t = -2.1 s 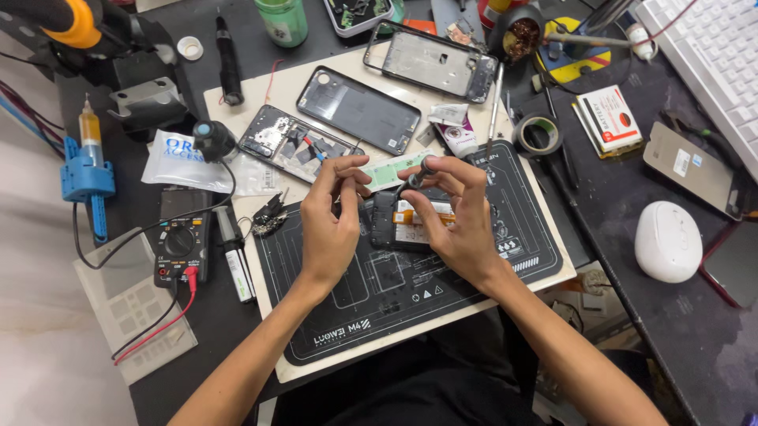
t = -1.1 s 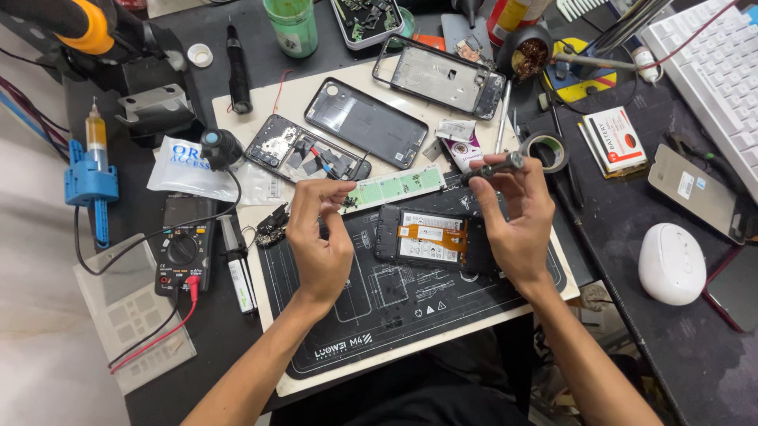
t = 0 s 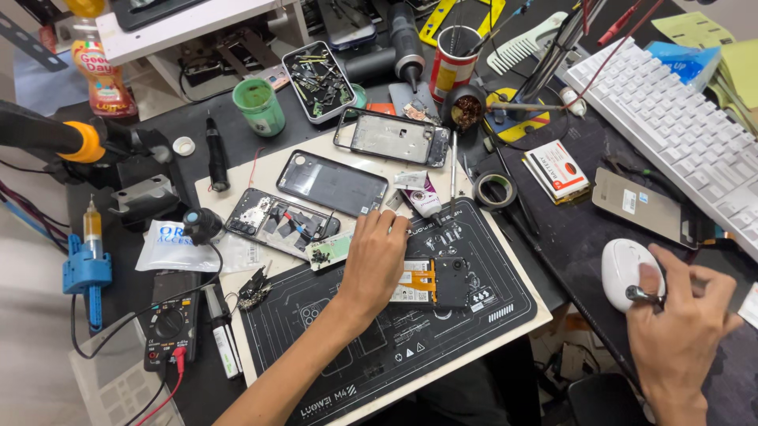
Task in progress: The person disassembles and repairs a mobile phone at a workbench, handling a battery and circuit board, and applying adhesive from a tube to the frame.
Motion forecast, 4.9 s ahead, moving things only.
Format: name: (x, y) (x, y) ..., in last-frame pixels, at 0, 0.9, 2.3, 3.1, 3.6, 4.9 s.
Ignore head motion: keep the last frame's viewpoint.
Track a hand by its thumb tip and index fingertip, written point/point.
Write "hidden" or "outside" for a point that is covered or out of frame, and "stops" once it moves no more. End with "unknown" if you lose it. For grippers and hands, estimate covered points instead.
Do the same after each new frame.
dark precision screwdriver with silver cap: (643, 297) (639, 298) (640, 296) (539, 235) (460, 207) (481, 214)
left hand: (399, 235)/(405, 227) (407, 237)/(402, 235) (412, 234)/(405, 232) (411, 234)/(406, 230) (413, 229)/(412, 227) (427, 237)/(425, 242)
right hand: (642, 274)/(657, 267) (611, 294)/(639, 275) (608, 291)/(640, 265) (523, 228)/(522, 233) (468, 220)/(466, 197) (468, 220)/(485, 201)

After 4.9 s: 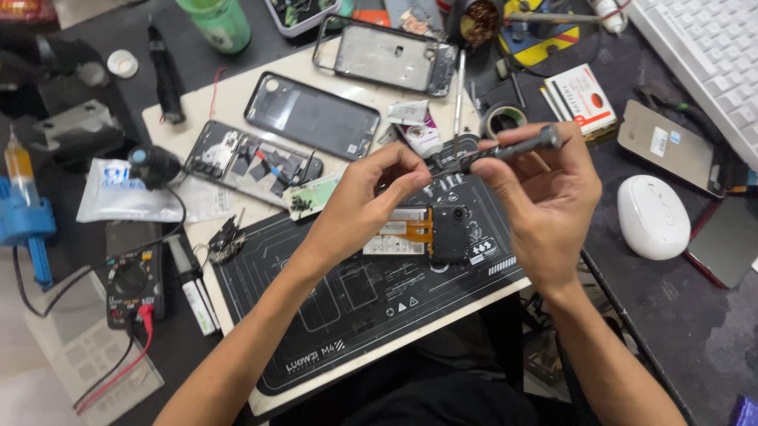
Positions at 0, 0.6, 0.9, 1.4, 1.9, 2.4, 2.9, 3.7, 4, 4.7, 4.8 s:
dark precision screwdriver with silver cap: (497, 153) (421, 181) (350, 204) (332, 221) (326, 226) (324, 217) (331, 228) (331, 233) (328, 235) (320, 231) (320, 227)
black phone with battery and orange flex cable: (411, 232) (411, 232) (411, 232) (387, 233) (387, 233) (383, 228) (376, 231) (373, 232) stops
left hand: (426, 180)/(423, 186) (337, 191)/(345, 166) (297, 254)/(311, 246) (299, 262)/(321, 246) (304, 265)/(328, 248) (303, 267)/(327, 250) (303, 273)/(329, 251) stops
right hand: (480, 160)/(504, 136) (410, 199)/(412, 163) (358, 218)/(364, 184) (338, 240)/(341, 208) (333, 232)/(331, 217) (340, 239)/(332, 212) (340, 253)/(344, 214) (324, 256)/(332, 216) (321, 260)/(328, 225) (326, 250)/(324, 220) (329, 246)/(328, 217)

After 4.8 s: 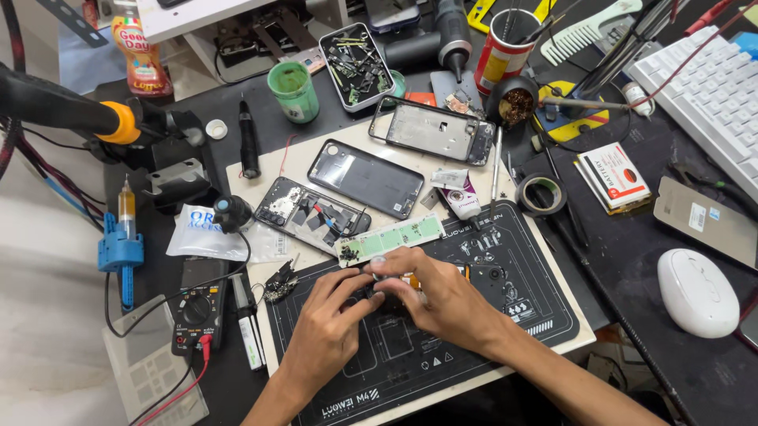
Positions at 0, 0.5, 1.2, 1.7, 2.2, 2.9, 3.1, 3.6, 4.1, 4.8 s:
dark precision screwdriver with silver cap: (378, 270) (377, 272) (503, 207) (507, 205) (510, 204) (513, 203) (542, 214) (522, 233) (520, 228) (513, 224)
black phone with battery and orange flex cable: (415, 279) (413, 281) (446, 287) stops
left hand: (355, 313)/(377, 296) (358, 311)/(376, 293) (376, 292)/(390, 270) (436, 240)/(435, 223) (444, 231)/(440, 222) (462, 241)/(470, 235) (473, 255)/(473, 242) (454, 251)/(466, 222) (466, 245)/(467, 233) (441, 233)/(440, 218)
right hand: (383, 287)/(386, 261) (382, 292)/(382, 261) (495, 227)/(497, 200) (500, 225)/(503, 198) (502, 222)/(504, 194) (508, 221)/(508, 193) (530, 230)/(520, 218) (480, 244)/(478, 239) (482, 240)/(481, 241) (484, 231)/(485, 236)

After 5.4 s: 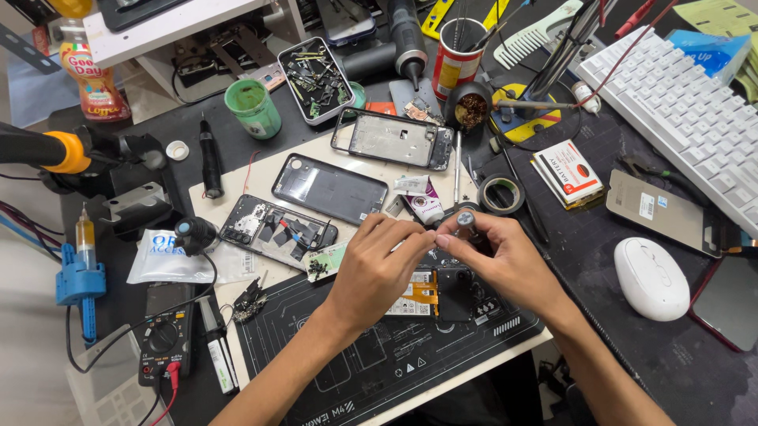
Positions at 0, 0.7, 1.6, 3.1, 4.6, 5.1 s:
dark precision screwdriver with silver cap: (473, 232) (475, 212) (480, 216) (467, 267) (484, 273) (498, 225)
left hand: (431, 246)/(429, 236) (423, 241)/(418, 235) (439, 253)/(440, 251) (413, 297)/(448, 288) stops
right hand: (442, 241)/(438, 244) (466, 230)/(462, 206) (475, 233)/(483, 204) (469, 282)/(484, 262) (479, 277)/(491, 268) (489, 240)/(506, 197)

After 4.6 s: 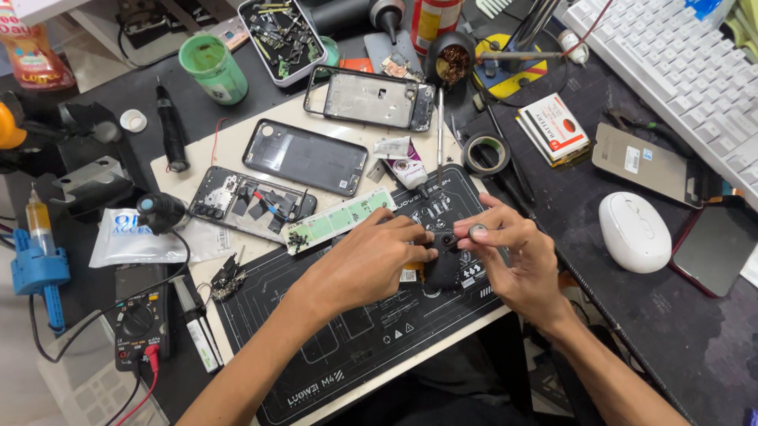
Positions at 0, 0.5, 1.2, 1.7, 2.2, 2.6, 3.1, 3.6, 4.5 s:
dark precision screwdriver with silver cap: (469, 238) (485, 187) (474, 191) (481, 195) (483, 191) (486, 195) (501, 184) stops
black phone with battery and orange flex cable: (404, 265) (407, 262) (405, 260) (405, 261) (407, 263) (418, 274) (408, 310) (436, 330) (469, 208)
dark phone back cover: (304, 157) (304, 157) (304, 157) (304, 157) (304, 157) (304, 157) (298, 164) (315, 134) (557, 187)
left hand: (391, 269)/(432, 256) (394, 268)/(433, 253) (408, 265)/(430, 254) (414, 269)/(428, 255) (404, 293)/(433, 239) (405, 285)/(418, 260) (403, 316)/(412, 288) (450, 336)/(449, 302) (448, 194)/(475, 177)
right hand: (464, 242)/(477, 233) (473, 204)/(490, 158) (461, 207)/(469, 178) (464, 214)/(469, 180) (463, 200)/(478, 172) (479, 201)/(482, 186) (321, 194)/(310, 132) (331, 143)/(334, 117) (592, 206)/(552, 174)

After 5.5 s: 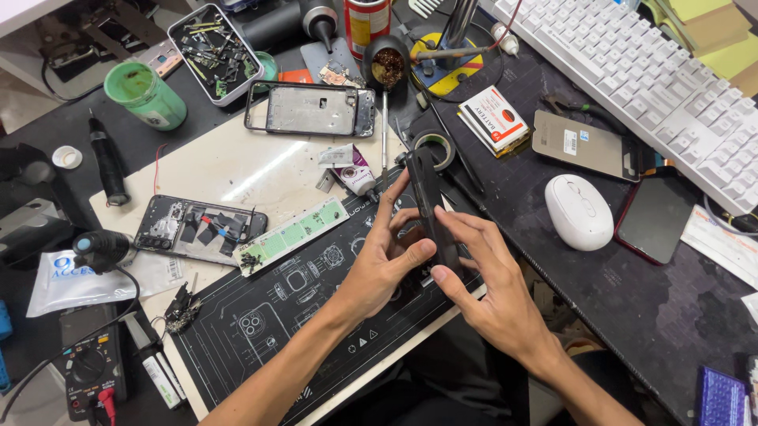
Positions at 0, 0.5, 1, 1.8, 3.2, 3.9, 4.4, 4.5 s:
black phone with battery and orange flex cable: (429, 215) (424, 229) (438, 229) (441, 232) (431, 231) (430, 212) (420, 229) (421, 233)
dark phone back cover: (439, 211) (430, 225) (444, 223) (444, 224) (431, 222) (433, 204) (422, 222) (423, 227)
left hand: (434, 247)/(407, 172) (431, 241)/(369, 162) (390, 207)/(400, 176) (410, 234)/(420, 199) (418, 233)/(425, 215) (403, 224)/(401, 188) (413, 221)/(411, 209) (407, 230)/(403, 217)
right hand: (434, 273)/(439, 212) (437, 269)/(445, 229) (479, 247)/(471, 216) (473, 238)/(472, 218) (516, 173)/(501, 191) (446, 210)/(447, 194) (432, 236)/(430, 211) (442, 247)/(444, 206)

